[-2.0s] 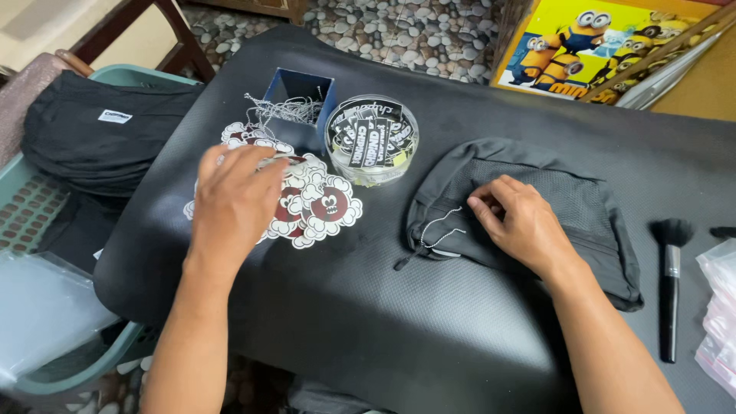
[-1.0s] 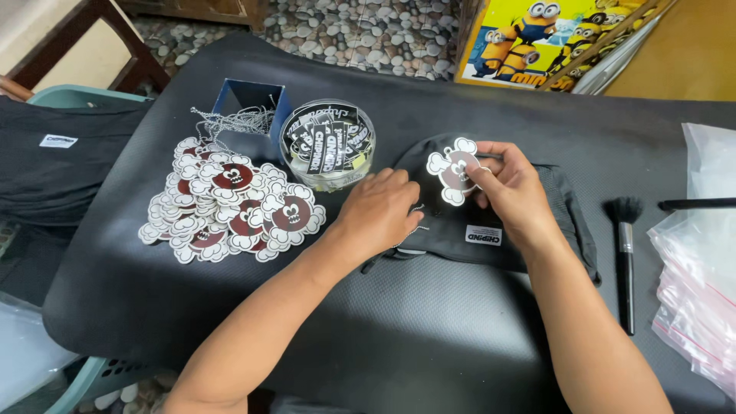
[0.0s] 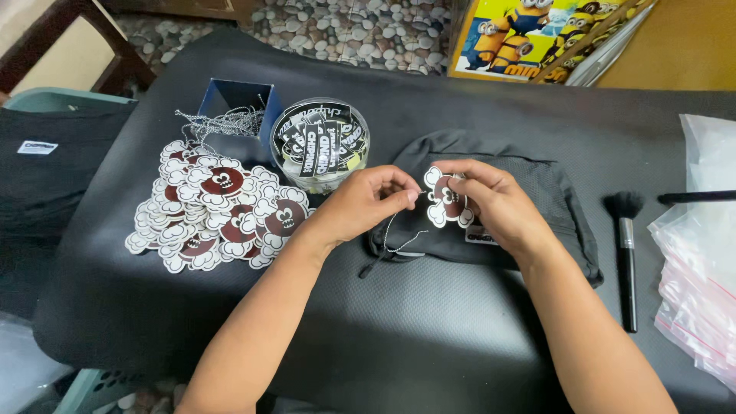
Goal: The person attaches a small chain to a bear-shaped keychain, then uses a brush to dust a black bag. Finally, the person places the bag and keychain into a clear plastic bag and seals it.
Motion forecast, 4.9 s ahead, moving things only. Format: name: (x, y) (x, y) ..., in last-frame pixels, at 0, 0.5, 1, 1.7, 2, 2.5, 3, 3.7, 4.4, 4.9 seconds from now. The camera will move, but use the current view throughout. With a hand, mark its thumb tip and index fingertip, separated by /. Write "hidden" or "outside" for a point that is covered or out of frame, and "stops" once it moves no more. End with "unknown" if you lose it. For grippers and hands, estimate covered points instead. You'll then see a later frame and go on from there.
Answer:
brown and white bear keychain: (449, 198) (442, 196) (437, 196) (436, 196) stops
right hand: (452, 184)/(437, 168) (444, 183)/(433, 165) (441, 185)/(432, 164) (440, 183)/(430, 163) (439, 183)/(429, 165) (436, 183)/(426, 164) (441, 180)/(431, 161) (440, 182)/(430, 162) (431, 183)/(425, 162) (434, 184)/(427, 166)

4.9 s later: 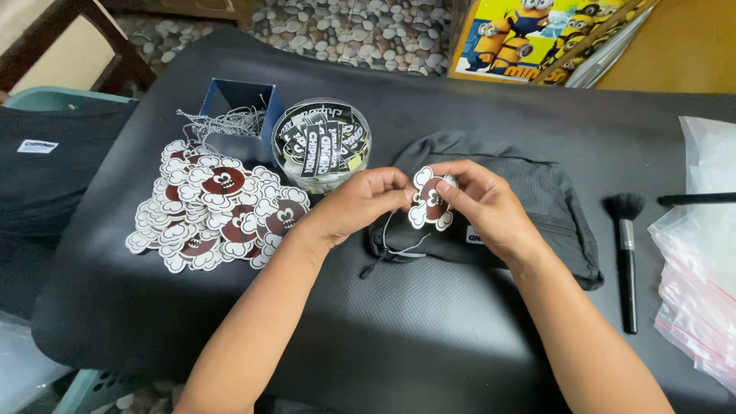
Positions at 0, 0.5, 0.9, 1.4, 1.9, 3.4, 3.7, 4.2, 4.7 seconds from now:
brown and white bear keychain: (432, 198) (442, 197) (434, 200) (434, 197) (435, 196) (423, 222) (431, 221) (416, 216) (412, 237)
small silver ball chain: (391, 235) (390, 235) (390, 235) (390, 235) (391, 235) (393, 241) (391, 243) (395, 237) (406, 229)
left hand: (413, 197)/(417, 195) (414, 197)/(417, 193) (412, 200)/(416, 195) (414, 201)/(418, 197) (416, 200)/(421, 196) (410, 214)/(410, 205) (408, 212)/(409, 209) (414, 201)/(415, 195) (413, 206)/(416, 202)
right hand: (435, 186)/(428, 169) (447, 182)/(439, 169) (438, 188)/(431, 172) (436, 184)/(431, 170) (435, 184)/(430, 170) (418, 207)/(424, 204) (423, 225)/(429, 214) (411, 260)/(417, 253) (430, 219)/(426, 220)

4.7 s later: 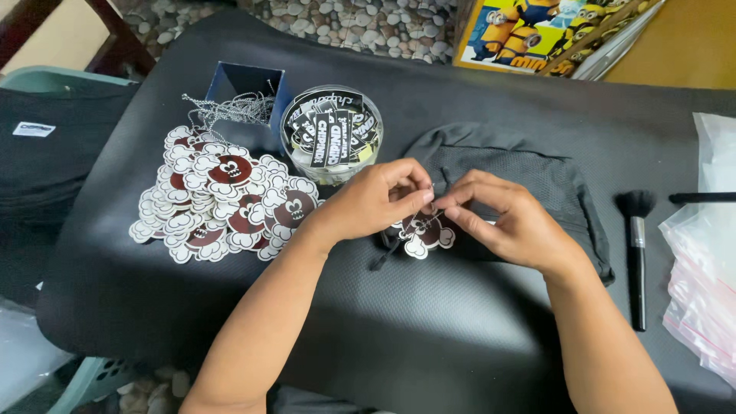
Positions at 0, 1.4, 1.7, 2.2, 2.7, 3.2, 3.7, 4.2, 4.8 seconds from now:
small silver ball chain: (419, 222) (421, 213) (425, 209) (425, 211) (425, 213) (421, 218) (435, 208) (418, 218) (423, 227)
left hand: (426, 199)/(429, 194) (435, 201)/(437, 195) (436, 201)/(436, 198) (438, 204)/(438, 198) (435, 205)/(436, 201) (436, 205)/(437, 200) (428, 220)/(428, 215) (414, 223)/(417, 216) (422, 232)/(419, 229)
right hand: (445, 212)/(440, 214) (443, 194)/(448, 172) (447, 191)/(442, 167) (451, 188)/(443, 171) (450, 189)/(443, 171) (444, 196)/(444, 192) (448, 195)/(452, 191) (433, 225)/(433, 224) (432, 234)/(429, 227)

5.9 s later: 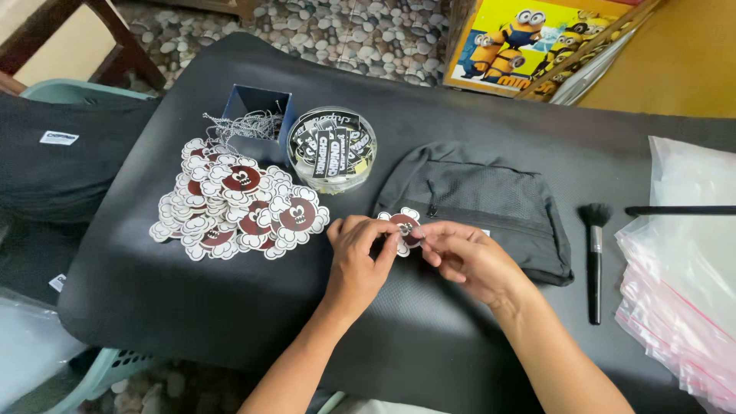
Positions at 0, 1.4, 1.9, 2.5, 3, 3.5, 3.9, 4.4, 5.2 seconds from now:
small silver ball chain: (406, 232) (395, 224) stops
right hand: (432, 241)/(419, 236) (402, 238)/(393, 223) (402, 235)/(392, 226) (396, 234)/(390, 227) (399, 239)/(398, 219) (397, 238)/(392, 219) (393, 237)/(388, 229) (397, 233)/(393, 227) (397, 229)/(395, 222)

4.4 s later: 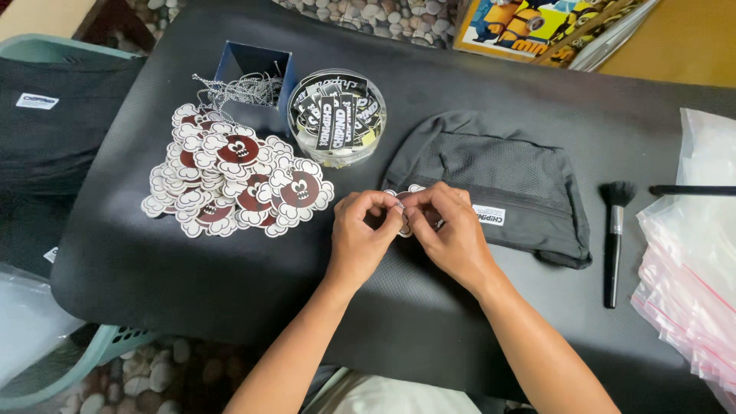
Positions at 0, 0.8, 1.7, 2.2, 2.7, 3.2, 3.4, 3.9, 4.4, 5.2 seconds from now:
right hand: (406, 211)/(403, 205) (406, 207)/(404, 200) (420, 202)/(429, 198) (400, 207)/(402, 206) (402, 209)/(404, 207) (410, 205)/(411, 208) (411, 203)/(412, 205) (408, 202)/(407, 206) (405, 203)/(405, 206) (402, 200)/(405, 205)

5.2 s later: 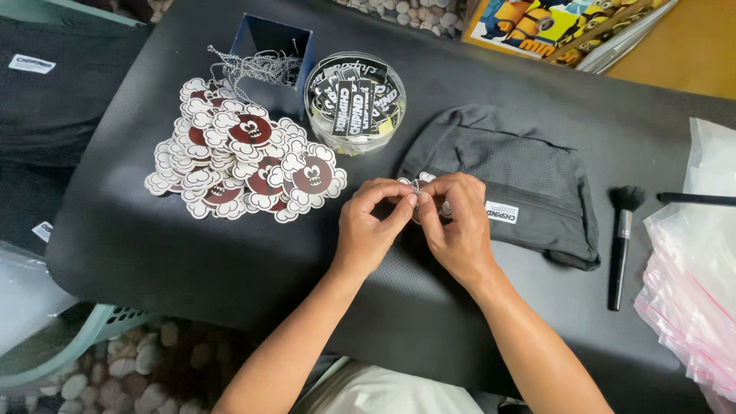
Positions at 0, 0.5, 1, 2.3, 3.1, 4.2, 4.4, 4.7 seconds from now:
small silver ball chain: (415, 189) (412, 189) (412, 189) (415, 194) (423, 197) (426, 204) stops
right hand: (421, 192)/(423, 198) (422, 195)/(430, 195) (421, 194)/(425, 196) (418, 200)/(423, 199) (430, 198)/(431, 200) stops

